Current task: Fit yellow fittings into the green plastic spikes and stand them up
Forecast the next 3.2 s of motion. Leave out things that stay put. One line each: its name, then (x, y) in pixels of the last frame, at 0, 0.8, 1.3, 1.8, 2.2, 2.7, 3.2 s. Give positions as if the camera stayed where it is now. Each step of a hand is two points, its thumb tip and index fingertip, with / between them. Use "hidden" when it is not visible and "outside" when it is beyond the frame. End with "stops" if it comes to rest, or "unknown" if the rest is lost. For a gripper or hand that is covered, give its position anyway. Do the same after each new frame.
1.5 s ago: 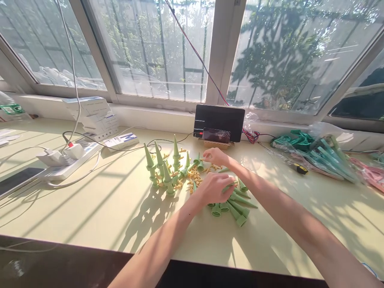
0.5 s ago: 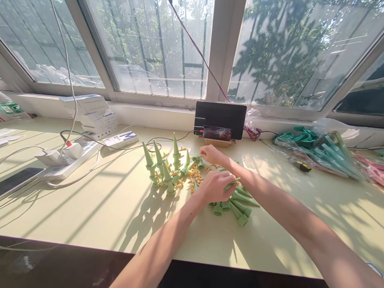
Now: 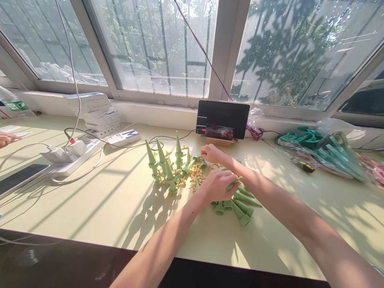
green plastic spike: (232, 184) (232, 185) (229, 179) (219, 165) (224, 167) (218, 159) (215, 157)
small yellow fitting: hidden hidden hidden (241, 162) (227, 169) (227, 166) (237, 164)
left hand: (236, 183)/(231, 187) (234, 183)/(231, 188) (234, 177)/(231, 183) (222, 155)/(222, 157) (225, 158)/(222, 164) (222, 156)/(219, 157) (218, 154)/(218, 153)
right hand: (203, 155)/(205, 158) (202, 156)/(203, 159) (207, 156)/(206, 157) (243, 161)/(240, 167) (225, 176)/(224, 172) (231, 170)/(228, 169) (238, 165)/(234, 166)

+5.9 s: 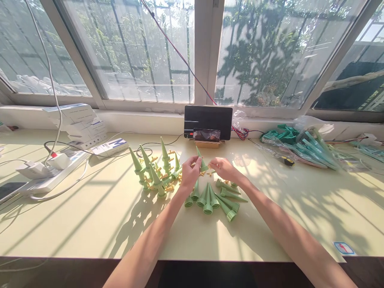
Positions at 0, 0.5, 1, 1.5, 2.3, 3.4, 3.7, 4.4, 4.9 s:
green plastic spike: (202, 162) (206, 164) (209, 166) (210, 167) (209, 166) (210, 166) (213, 162) stops
small yellow fitting: (209, 166) (218, 169) (217, 170) (217, 170) (216, 169) (218, 170) (220, 168) (217, 168) (217, 169)
left hand: (203, 158)/(203, 159) (208, 160)/(209, 162) (211, 162)/(211, 162) (212, 163)/(212, 164) (211, 163)/(211, 164) (212, 164)/(213, 163) (217, 171)/(213, 158) (215, 169)/(212, 161) (215, 171)/(213, 163)
right hand: (210, 164)/(211, 170) (223, 166)/(217, 167) (222, 166)/(217, 167) (221, 166)/(216, 167) (220, 168)/(215, 170) (220, 167)/(219, 176) (223, 164)/(221, 173) (219, 168)/(217, 166) (220, 169)/(218, 172)

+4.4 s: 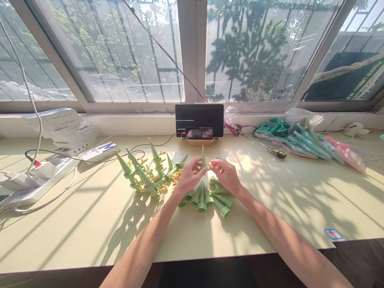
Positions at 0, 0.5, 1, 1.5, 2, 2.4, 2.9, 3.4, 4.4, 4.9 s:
right hand: (212, 166)/(210, 165) (213, 167)/(211, 170) (213, 167)/(212, 172) (212, 167)/(212, 173) (212, 165)/(213, 173) (211, 165)/(209, 172) (212, 165)/(211, 170) (214, 166)/(212, 173) (213, 164)/(214, 173) (213, 164)/(217, 174)

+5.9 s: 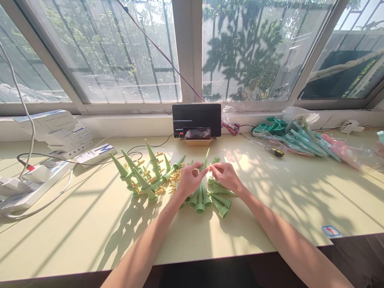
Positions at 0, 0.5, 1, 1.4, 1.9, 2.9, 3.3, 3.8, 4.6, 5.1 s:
left hand: (208, 170)/(205, 168) (208, 170)/(205, 169) (208, 169)/(207, 166) (208, 169)/(207, 162) (207, 170)/(208, 161) (208, 170)/(206, 164) (206, 168)/(206, 162) (207, 169)/(206, 162) (208, 169)/(209, 161) (207, 169)/(209, 168)

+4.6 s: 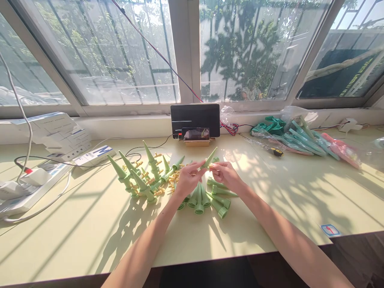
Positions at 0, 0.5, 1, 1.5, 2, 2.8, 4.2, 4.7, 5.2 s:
left hand: (207, 170)/(208, 161) (206, 169)/(208, 169) (207, 170)/(207, 166) (207, 170)/(209, 162) (208, 170)/(207, 163) (208, 170)/(207, 163) (206, 168)/(209, 165) (206, 166)/(209, 172) (205, 166)/(209, 172)

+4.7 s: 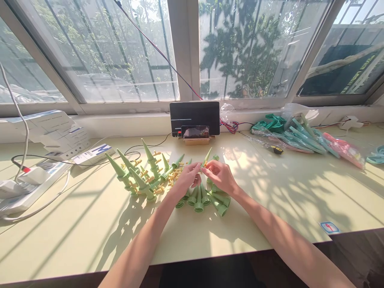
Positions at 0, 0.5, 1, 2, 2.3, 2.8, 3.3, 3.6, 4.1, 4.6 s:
green plastic spike: (206, 158) (207, 158) (201, 159) (195, 169) (196, 173) (195, 174) (195, 173) (198, 174) (198, 173) (194, 171)
small yellow fitting: hidden hidden (217, 175) (218, 173) (217, 171) (216, 171) (213, 164) (207, 167) stops
left hand: (205, 164)/(208, 170) (205, 165)/(208, 170) (200, 163)/(199, 163) (200, 167)/(200, 169) (202, 169)/(203, 172) (202, 169)/(203, 173) (202, 169)/(204, 172) (205, 171)/(207, 171) (205, 170)/(208, 174) (202, 167)/(204, 172)
right hand: (203, 170)/(207, 173) (203, 169)/(207, 172) (218, 157)/(217, 158) (217, 168)/(215, 173) (216, 172)/(215, 176) (215, 173)/(212, 173) (213, 164)/(212, 165) (210, 164)/(209, 165) (209, 165)/(207, 169) (206, 170)/(203, 168)

